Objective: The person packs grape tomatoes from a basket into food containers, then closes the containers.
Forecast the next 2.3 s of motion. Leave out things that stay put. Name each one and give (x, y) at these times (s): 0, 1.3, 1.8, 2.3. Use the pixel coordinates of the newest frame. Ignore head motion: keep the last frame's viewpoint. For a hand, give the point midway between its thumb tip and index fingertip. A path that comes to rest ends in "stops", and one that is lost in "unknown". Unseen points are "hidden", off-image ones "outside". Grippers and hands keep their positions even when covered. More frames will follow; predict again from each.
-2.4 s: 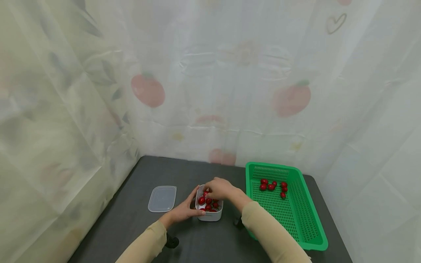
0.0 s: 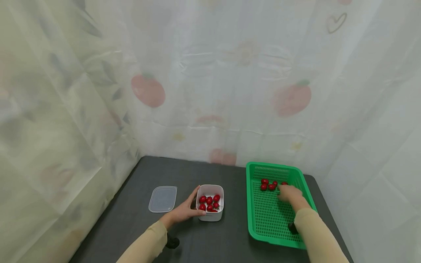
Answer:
right hand: (276, 193) (277, 201) (276, 202) (274, 203)

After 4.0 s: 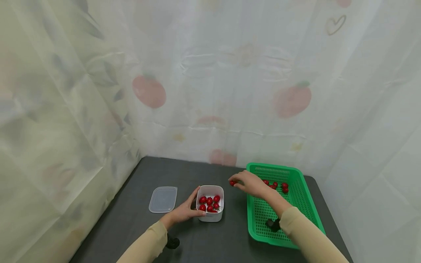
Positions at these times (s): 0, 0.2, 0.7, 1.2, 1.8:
red grape tomato: (232, 183) (226, 185) (213, 194) (212, 197) hidden
right hand: (227, 185) (221, 187) (208, 196) (207, 199) (213, 195)

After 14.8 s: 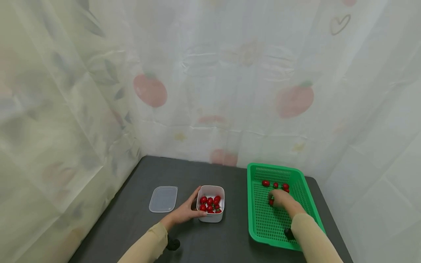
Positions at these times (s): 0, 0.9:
red grape tomato: (271, 202) (270, 187)
right hand: (267, 203) (264, 189)

